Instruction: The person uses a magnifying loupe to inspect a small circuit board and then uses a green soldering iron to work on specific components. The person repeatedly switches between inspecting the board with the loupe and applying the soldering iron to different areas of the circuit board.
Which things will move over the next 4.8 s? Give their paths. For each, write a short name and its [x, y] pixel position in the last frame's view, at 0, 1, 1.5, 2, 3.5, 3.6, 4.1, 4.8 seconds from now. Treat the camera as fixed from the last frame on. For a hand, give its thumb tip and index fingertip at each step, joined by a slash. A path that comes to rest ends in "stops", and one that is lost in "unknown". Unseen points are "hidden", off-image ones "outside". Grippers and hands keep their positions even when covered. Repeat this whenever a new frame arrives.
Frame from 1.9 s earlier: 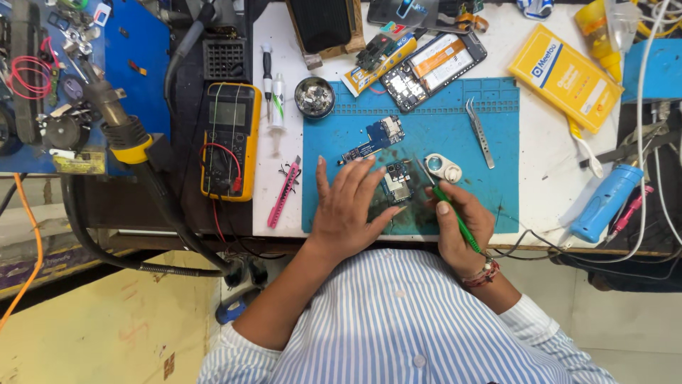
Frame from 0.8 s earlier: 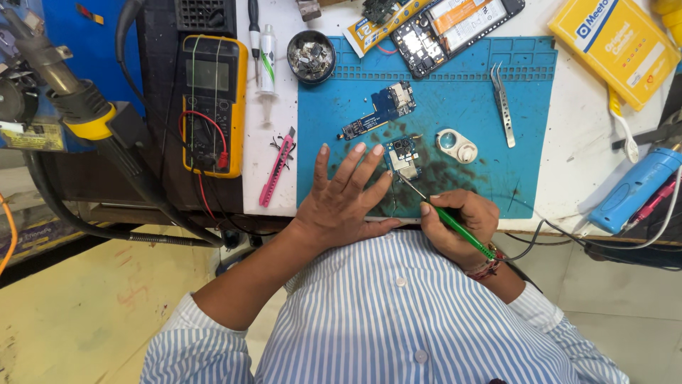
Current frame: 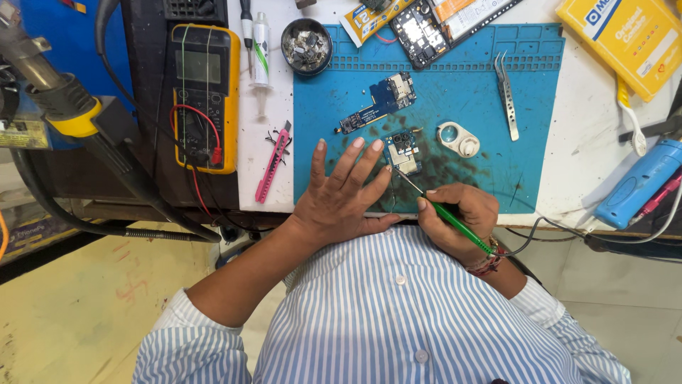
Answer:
green soldering iron: [445, 214] [443, 214] [439, 217] [438, 220] [433, 224] [438, 221] [442, 222] [441, 216]
left hand: [400, 219]/[385, 171] [400, 219]/[384, 171] [399, 219]/[383, 171] [396, 219]/[379, 173] [392, 224]/[378, 176] [392, 224]/[378, 175] [387, 225]/[378, 171] [385, 227]/[373, 171]

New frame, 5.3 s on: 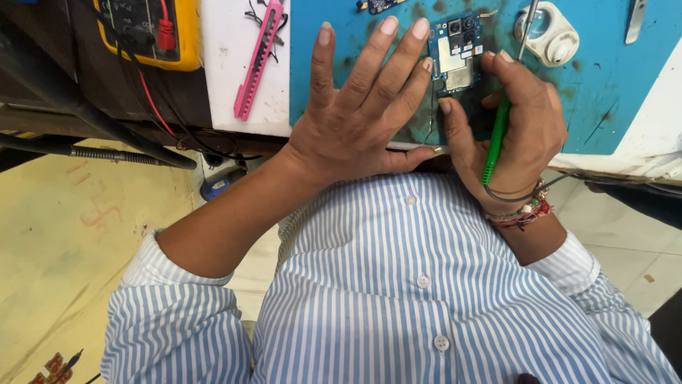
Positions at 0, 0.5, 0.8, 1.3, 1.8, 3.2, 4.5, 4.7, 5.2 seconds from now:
green soldering iron: [505, 101] [500, 103] [497, 97] [570, 77] [583, 77] [531, 105] stops
small circuit board with silver shields: [457, 55] [457, 55] [452, 53] [462, 52] [450, 67] [442, 72] stops
white magnifying loupe: [547, 33] [547, 33] [547, 33] [547, 41] [542, 45] [479, 84] [476, 79] stops
left hand: [414, 155]/[406, 75] [414, 154]/[406, 78] [407, 142]/[422, 65] [409, 85]/[448, 22] [426, 116]/[440, 49] [440, 114]/[446, 60] [444, 116]/[445, 55] unknown
right hand: [453, 99]/[499, 62] [449, 101]/[493, 63] [472, 99]/[494, 62] [539, 85]/[573, 46] [534, 83]/[582, 41] [460, 109]/[521, 78] stops

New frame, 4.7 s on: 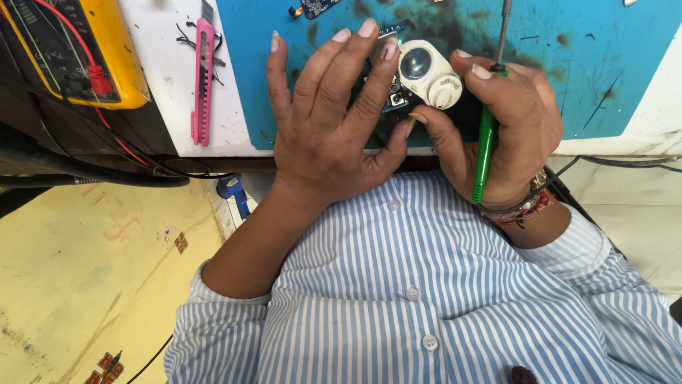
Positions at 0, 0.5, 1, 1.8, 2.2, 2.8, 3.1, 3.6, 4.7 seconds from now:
green soldering iron: [491, 102] [492, 101] [490, 102] [497, 135] [481, 143] [478, 140] [480, 139] stops
white magnifying loupe: [429, 75] [430, 73] [429, 74] [512, 7] stops
right hand: [413, 111]/[474, 72] [414, 109]/[475, 70] [416, 107]/[476, 70] [484, 121]/[494, 95] [458, 126]/[481, 121] [452, 121]/[477, 114] [454, 120]/[478, 113] stops

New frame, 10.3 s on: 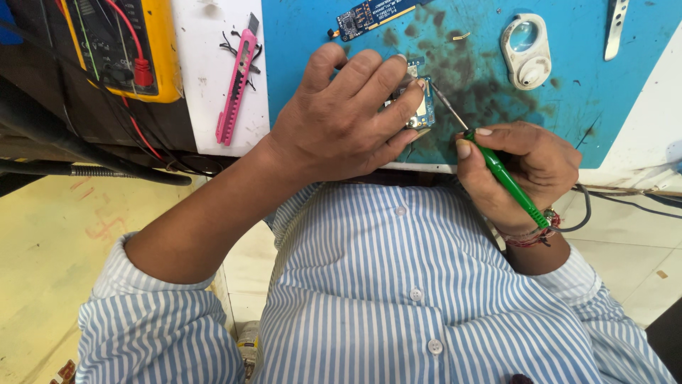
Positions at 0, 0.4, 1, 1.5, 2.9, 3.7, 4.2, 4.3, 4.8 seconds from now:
green soldering iron: [489, 157] [490, 157] [489, 158] [489, 157] [524, 165] [657, 47] [481, 96] [487, 91] [486, 59]
small circuit board with silver shields: [411, 95] [413, 95] [412, 96] hidden [399, 105] [405, 97] [416, 93] [428, 76] [428, 64]
white magnifying loupe: [526, 50] [526, 50] [526, 50] [526, 50] [526, 50] [592, 20] [591, 11] stops
right hand: [466, 140]/[486, 134] [466, 140]/[486, 134] [466, 141]/[487, 136] [465, 140]/[486, 135] [500, 137]/[497, 115] [563, 58]/outside [420, 134]/[471, 61] [440, 119]/[481, 43] [420, 101]/[481, 32]

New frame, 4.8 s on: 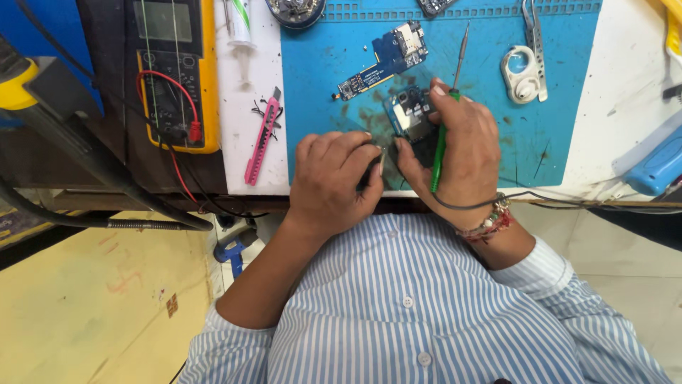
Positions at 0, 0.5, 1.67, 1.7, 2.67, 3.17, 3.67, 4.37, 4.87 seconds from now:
green soldering iron: [447, 112] [482, 181] [479, 161] [473, 163] hidden hidden hidden hidden hidden
left hand: [378, 169]/[376, 150] [402, 197]/[385, 146] [404, 200]/[386, 144] [403, 199]/[385, 144] [381, 161]/[363, 118] [384, 158]/[370, 124] [388, 160]/[378, 123] [402, 166]/[395, 133] [403, 165]/[395, 132]
right hand: [403, 143]/[437, 95] [468, 168]/[473, 151] [453, 157]/[465, 135] [440, 159]/[459, 131] outside unknown

